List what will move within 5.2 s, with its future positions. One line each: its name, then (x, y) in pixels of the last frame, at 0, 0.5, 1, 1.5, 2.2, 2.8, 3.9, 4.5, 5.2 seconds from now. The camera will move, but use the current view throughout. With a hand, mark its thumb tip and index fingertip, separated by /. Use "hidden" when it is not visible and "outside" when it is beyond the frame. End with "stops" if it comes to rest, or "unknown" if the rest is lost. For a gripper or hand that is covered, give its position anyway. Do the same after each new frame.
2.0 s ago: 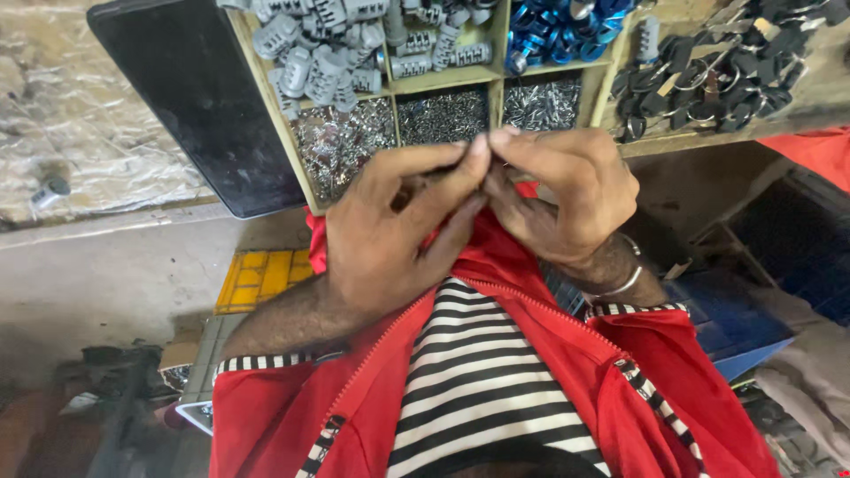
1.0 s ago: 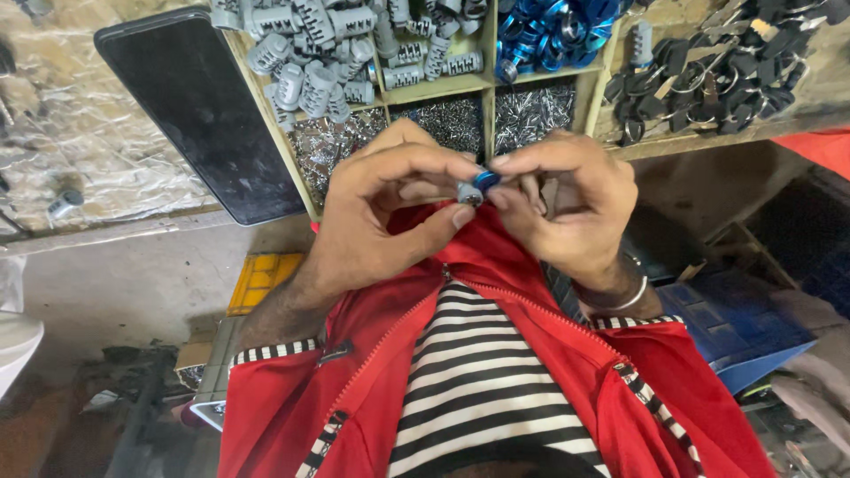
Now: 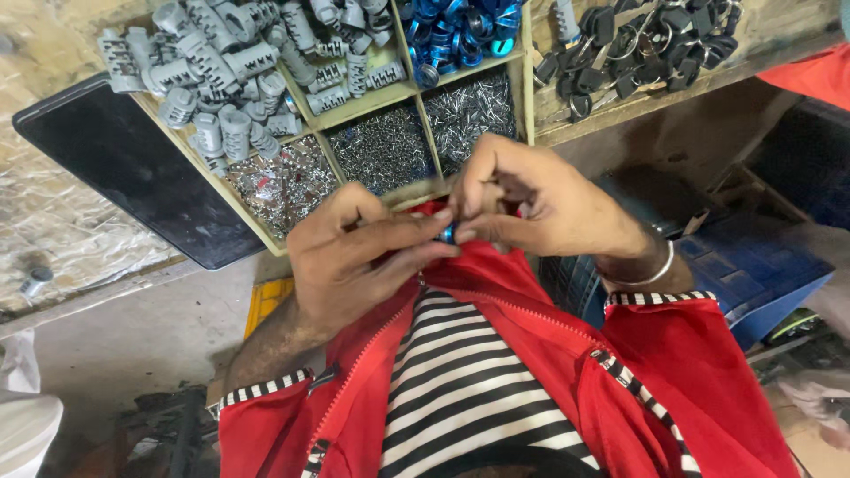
blue lock cap: (448, 234) (463, 236) (449, 218) (409, 240) hidden hidden hidden hidden hidden
black keys on a ring with a blue-capped cylinder: (571, 48) (634, 42) (503, 154) (407, 220) hidden hidden hidden hidden hidden
tiny metal lock shutter: hidden hidden hidden hidden hidden (317, 181) (428, 193) (415, 194) (438, 200)
left hand: (447, 255)/(436, 215) (453, 252)/(455, 214) (438, 237)/(437, 203) (405, 248)/(408, 232) (319, 185)/(304, 183) (317, 190)/(293, 180) (409, 206)/(403, 174) (398, 208)/(400, 189) (423, 215)/(425, 193)
right hand: (460, 236)/(465, 205) (649, 75)/(685, 41) (501, 201)/(526, 151) (401, 245)/(420, 228) (389, 169)/(374, 150) (408, 180)/(408, 164) (453, 187)/(447, 173) (461, 147)/(466, 133) (495, 126)/(512, 125)

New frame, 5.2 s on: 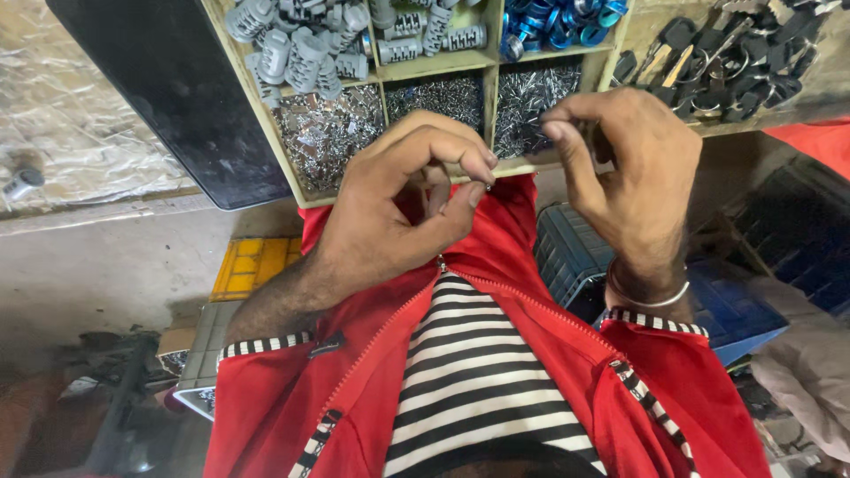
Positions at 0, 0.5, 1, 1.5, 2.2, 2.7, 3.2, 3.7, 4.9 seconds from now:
tiny metal lock shutter: (487, 185) (488, 184) (511, 190) (506, 159) (562, 173) (533, 160) (514, 164) (414, 173) (446, 173)
left hand: (466, 196)/(477, 174) (471, 198)/(478, 176) (494, 193)/(504, 183) (484, 158)/(519, 159) (542, 186)/(546, 164) (511, 163)/(531, 148) (497, 173)/(497, 158) (409, 173)/(406, 155) (437, 184)/(426, 168)
right hand: (550, 121)/(570, 123) (539, 129)/(543, 114) (549, 208)/(567, 187) (506, 165)/(536, 157) (564, 173)/(589, 169) (522, 161)/(560, 158) (504, 165)/(542, 155) (469, 62)/outside (476, 167)/(475, 146)

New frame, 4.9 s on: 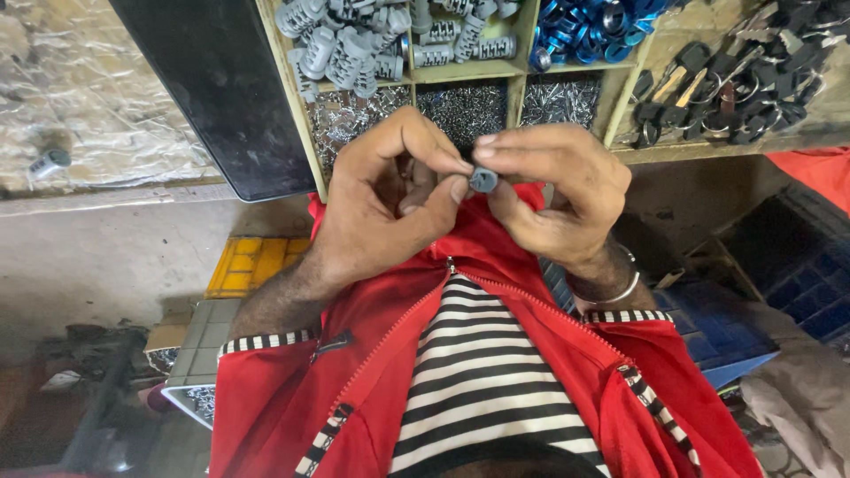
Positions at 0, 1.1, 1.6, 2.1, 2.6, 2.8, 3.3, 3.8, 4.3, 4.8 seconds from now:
grey lock cylinder: (483, 179) (474, 170) (508, 183) (492, 210) (534, 215) (524, 209) (478, 204) (705, 15) (692, 16) (692, 16)
blue lock cap: hidden hidden (522, 174) (497, 218) (548, 224) (540, 218) (496, 207) (702, 31) (680, 32) (680, 32)
pair of black keys on a ring: hidden hidden hidden hidden hidden (715, 131) (551, 204) (702, 77) (662, 63) (662, 63)
left hand: (457, 189)/(449, 172) (469, 202)/(482, 166) (493, 210)/(516, 160) (483, 236)/(485, 202) (513, 244)/(529, 208) (510, 237)/(526, 201) (477, 224)/(490, 189) (388, 152)/(369, 136) (385, 187)/(367, 174) (386, 159)/(375, 136)
right hand: (494, 174)/(497, 154) (552, 124)/(582, 113) (538, 184)/(562, 150) (504, 231)/(502, 199) (630, 127)/(655, 108) (681, 146)/(712, 138) (523, 206)/(546, 199) (690, 107)/(705, 83) (466, 150)/(470, 136) (463, 147)/(470, 137)

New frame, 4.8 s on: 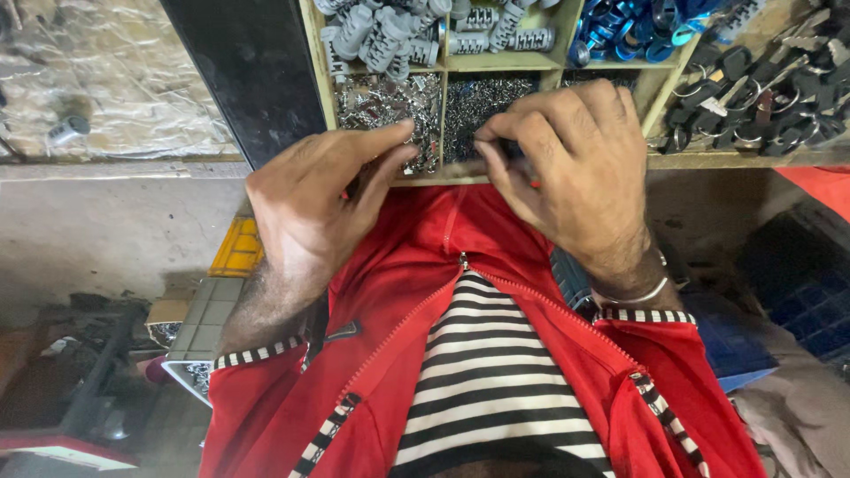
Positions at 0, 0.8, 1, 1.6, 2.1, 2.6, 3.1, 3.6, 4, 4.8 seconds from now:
grey lock cylinder: (505, 27) (505, 27) (505, 27) (505, 27) (505, 27) (505, 27) (505, 27) (505, 27) (505, 27) (509, 139)
tiny metal lock shutter: hidden hidden (486, 152) (509, 184) (504, 186) (502, 198) (529, 182) (522, 160) (505, 175) (461, 172)
left hand: (409, 149)/(401, 125) (444, 186)/(453, 158) (454, 178)/(471, 147) (490, 192)/(502, 165) (485, 192)/(485, 176) (486, 205)/(497, 189) (518, 173)/(540, 177) (505, 152)/(536, 158) (501, 176)/(508, 162) (448, 177)/(444, 156)
right hand: (486, 142)/(496, 132) (497, 157)/(511, 147) (503, 159)/(515, 142) (525, 190)/(522, 173) (509, 194)/(539, 167) (566, 154)/(580, 138) (528, 182)/(554, 189) (518, 166)/(559, 171) (505, 176)/(535, 182) (541, 75)/(535, 42)

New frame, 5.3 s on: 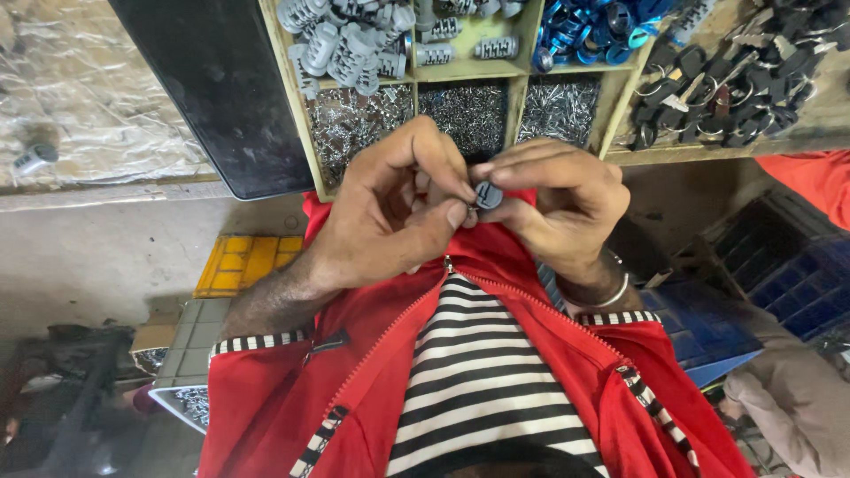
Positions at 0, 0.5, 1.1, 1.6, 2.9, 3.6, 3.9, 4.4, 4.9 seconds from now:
grey lock cylinder: (693, 17) (693, 17) (693, 17) (693, 17) hidden (507, 130) (470, 146) hidden hidden
blue lock cap: (679, 35) (679, 35) (679, 35) (679, 35) hidden (514, 148) (474, 166) hidden hidden
pair of black keys on a ring: (659, 66) (659, 66) (659, 66) hidden (615, 193) (533, 192) (486, 220) hidden hidden
grey lock cylinder: (487, 195) (478, 183) (512, 159) (469, 175) (494, 234) (484, 210) hidden hidden hidden
blue lock cap: hidden hidden hidden hidden (511, 241) (500, 216) (479, 230) hidden hidden
left hand: (458, 209)/(452, 194) (455, 194)/(441, 185) (483, 199)/(492, 167) (469, 206)/(477, 170) (496, 257)/(512, 216) (484, 229)/(494, 204) (463, 233)/(477, 219) (398, 232)/(381, 200) (377, 174)/(382, 148)
right hand: (486, 199)/(511, 168) (494, 173)/(496, 160) (505, 165)/(525, 149) (539, 114)/(559, 83) (554, 211)/(578, 169) (531, 202)/(583, 193) (494, 237)/(535, 216) (527, 128)/(587, 58) (462, 152)/(478, 142)

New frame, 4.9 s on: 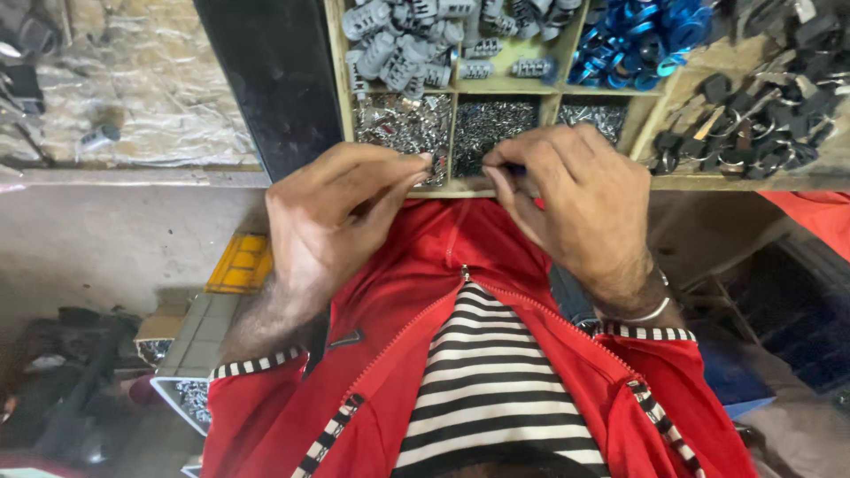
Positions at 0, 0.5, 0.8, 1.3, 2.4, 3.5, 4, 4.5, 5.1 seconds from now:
tiny metal lock shutter: hidden hidden hidden (492, 174) (476, 169) (486, 166) (510, 196) (515, 193) (505, 195)
left hand: (407, 181)/(416, 156) (394, 186)/(407, 156) (453, 232)/(463, 213) (478, 182)/(485, 155) (463, 172)/(467, 154) (471, 170)/(476, 151) (494, 202)/(503, 180) (498, 201)/(507, 175) (492, 198)/(497, 183)
right hand: (488, 167)/(505, 158) (492, 176)/(504, 165) (508, 178)/(519, 162) (514, 175)/(526, 159) (504, 169)/(516, 158) (494, 162)/(500, 134) (522, 204)/(527, 192) (531, 193)/(526, 188) (503, 193)/(538, 173)

